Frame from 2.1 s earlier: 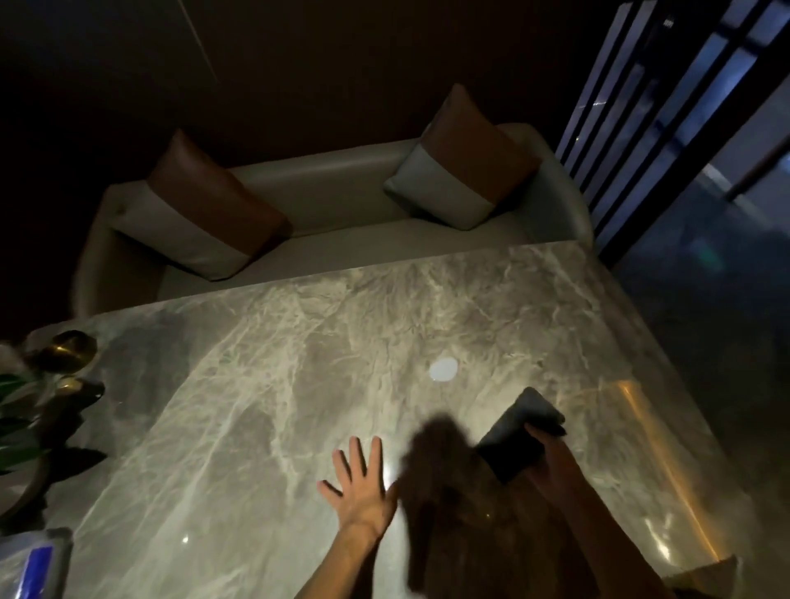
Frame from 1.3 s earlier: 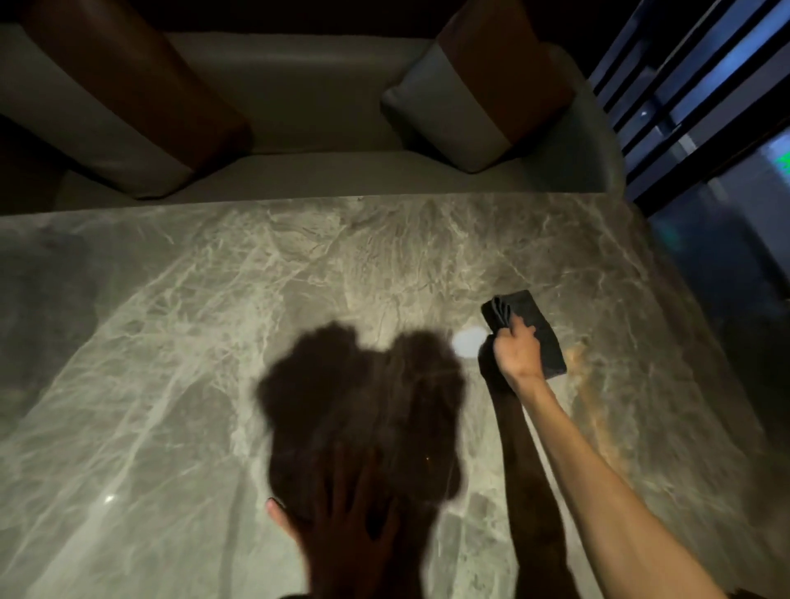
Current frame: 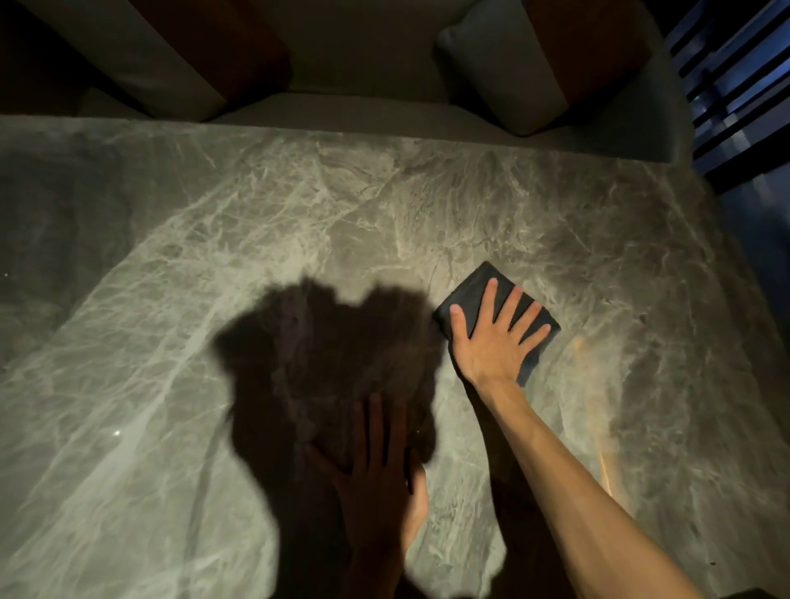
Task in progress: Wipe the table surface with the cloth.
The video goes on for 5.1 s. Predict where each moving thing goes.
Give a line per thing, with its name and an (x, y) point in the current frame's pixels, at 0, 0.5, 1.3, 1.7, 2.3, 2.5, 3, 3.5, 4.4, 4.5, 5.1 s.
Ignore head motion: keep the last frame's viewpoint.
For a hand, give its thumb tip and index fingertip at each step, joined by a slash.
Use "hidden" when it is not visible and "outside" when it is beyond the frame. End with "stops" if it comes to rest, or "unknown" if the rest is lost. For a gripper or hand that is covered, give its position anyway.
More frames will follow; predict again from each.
dark gray folded cloth: (496, 322) (539, 322) (496, 375) (507, 320) (508, 383) (544, 372) (566, 371) (573, 376) (517, 430) (571, 411) (585, 380)
left hand: (409, 466)/(393, 406) (408, 451)/(387, 404) (409, 450)/(389, 406) (408, 447)/(390, 403) (418, 449)/(399, 410) (416, 444)/(398, 407) stops
right hand: (458, 310)/(495, 284) (507, 307)/(533, 283) (456, 389)/(468, 342) (462, 322)/(485, 282) (462, 391)/(480, 345) (506, 363)/(530, 328) (529, 361)/(556, 328) (538, 370)/(559, 335) (479, 450)/(483, 400) (537, 418)/(546, 375) (549, 378)/(565, 341)

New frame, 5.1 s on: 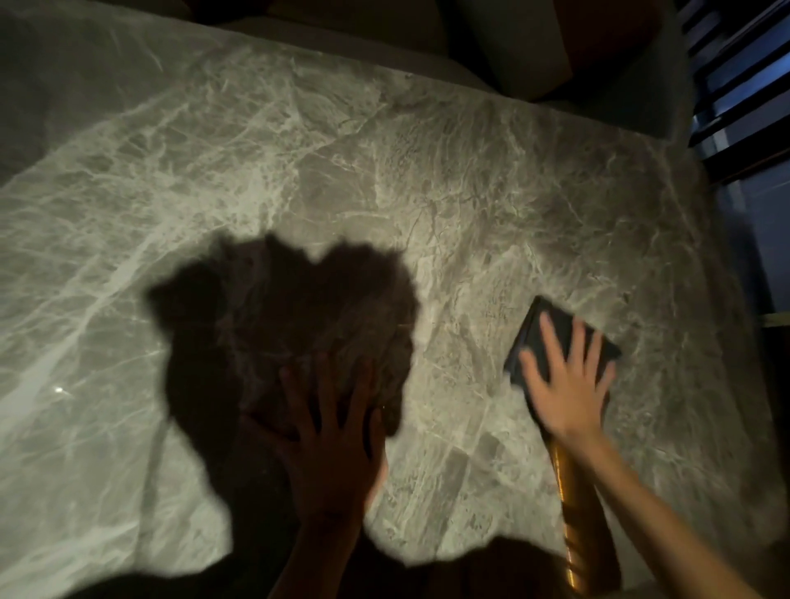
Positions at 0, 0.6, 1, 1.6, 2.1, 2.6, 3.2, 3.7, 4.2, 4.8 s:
dark gray folded cloth: (563, 356) (555, 306) (544, 393) (561, 320) (559, 342) (530, 339) (474, 405) (547, 464) (549, 411) (693, 453)
left hand: (374, 412)/(360, 367) (372, 411)/(359, 367) (373, 413)/(359, 368) (375, 413)/(360, 367) (372, 412)/(359, 365) (375, 421)/(360, 370) (366, 419)/(356, 376) (404, 406)/(372, 356) (459, 418)/(469, 420) (573, 450)/(560, 425)
right hand: (526, 350)/(546, 314) (519, 279)/(549, 255) (505, 404)/(517, 357) (524, 300)/(549, 269) (520, 333)/(540, 299) (489, 326)/(517, 292) (443, 449)/(430, 398) (527, 505)/(489, 467) (567, 387)/(544, 400) (753, 324)/(622, 389)

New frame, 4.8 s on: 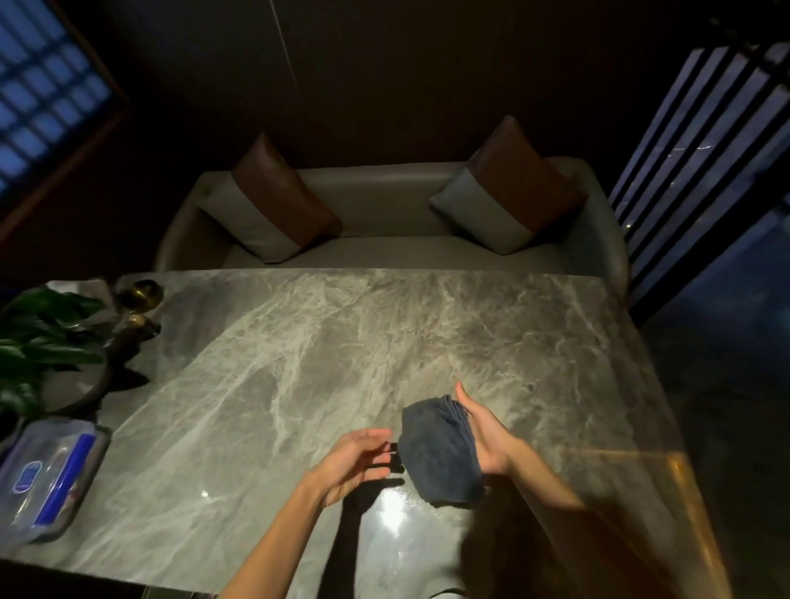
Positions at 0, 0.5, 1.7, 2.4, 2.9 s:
dark gray folded cloth: (441, 450) (373, 446) (140, 377) (129, 377) (120, 378)
left hand: (386, 447)/(395, 441) (339, 456)/(352, 447) (136, 401)/(125, 393) (136, 395)/(137, 403) (134, 398)/(133, 392)
right hand: (451, 381)/(414, 418) (384, 452)/(372, 432) (154, 359)/(141, 347) (124, 375)/(138, 364) (133, 384)/(140, 367)

